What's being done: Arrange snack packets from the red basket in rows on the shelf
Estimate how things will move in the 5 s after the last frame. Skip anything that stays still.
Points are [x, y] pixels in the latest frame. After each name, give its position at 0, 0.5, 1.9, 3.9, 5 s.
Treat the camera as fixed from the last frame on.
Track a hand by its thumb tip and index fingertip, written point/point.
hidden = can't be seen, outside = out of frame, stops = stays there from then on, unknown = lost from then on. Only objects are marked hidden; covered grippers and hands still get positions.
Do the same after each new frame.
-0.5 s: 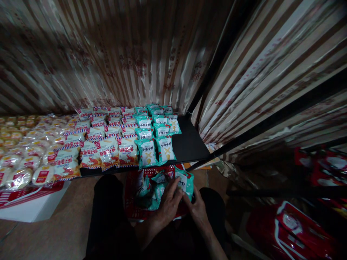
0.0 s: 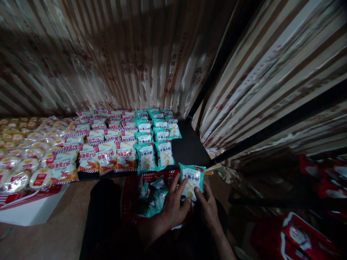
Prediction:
teal and white snack packet: [191, 183] [192, 165] [180, 136] [176, 135] [176, 134]
left hand: [187, 200]/[187, 180] [185, 180]/[189, 166] [189, 148]/[180, 137] [189, 151]/[180, 139] [168, 204]/[169, 196]
right hand: [196, 188]/[197, 180] [200, 168]/[200, 162] [187, 137]/[187, 134] [185, 134]/[186, 130] [169, 192]/[167, 185]

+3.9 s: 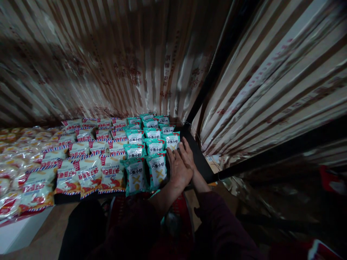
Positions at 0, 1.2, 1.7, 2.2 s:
left hand: [186, 165]/[176, 151] [162, 232]/[164, 220] unknown
right hand: [181, 144]/[183, 138] [165, 212]/[163, 203] [159, 218]/[159, 211] [166, 206]/[165, 210]

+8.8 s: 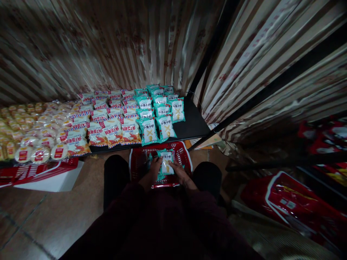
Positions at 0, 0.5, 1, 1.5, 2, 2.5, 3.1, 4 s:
teal and white snack packet: [166, 162] [170, 163] [182, 161] [187, 151] [194, 134] [190, 125] [185, 121] [183, 120]
right hand: [168, 162]/[168, 161] [172, 163]/[171, 160] [187, 169]/[183, 157] [192, 159]/[188, 147] [197, 141]/[193, 133] [193, 131]/[190, 124] [188, 127]/[187, 119] [187, 121]/[189, 115]

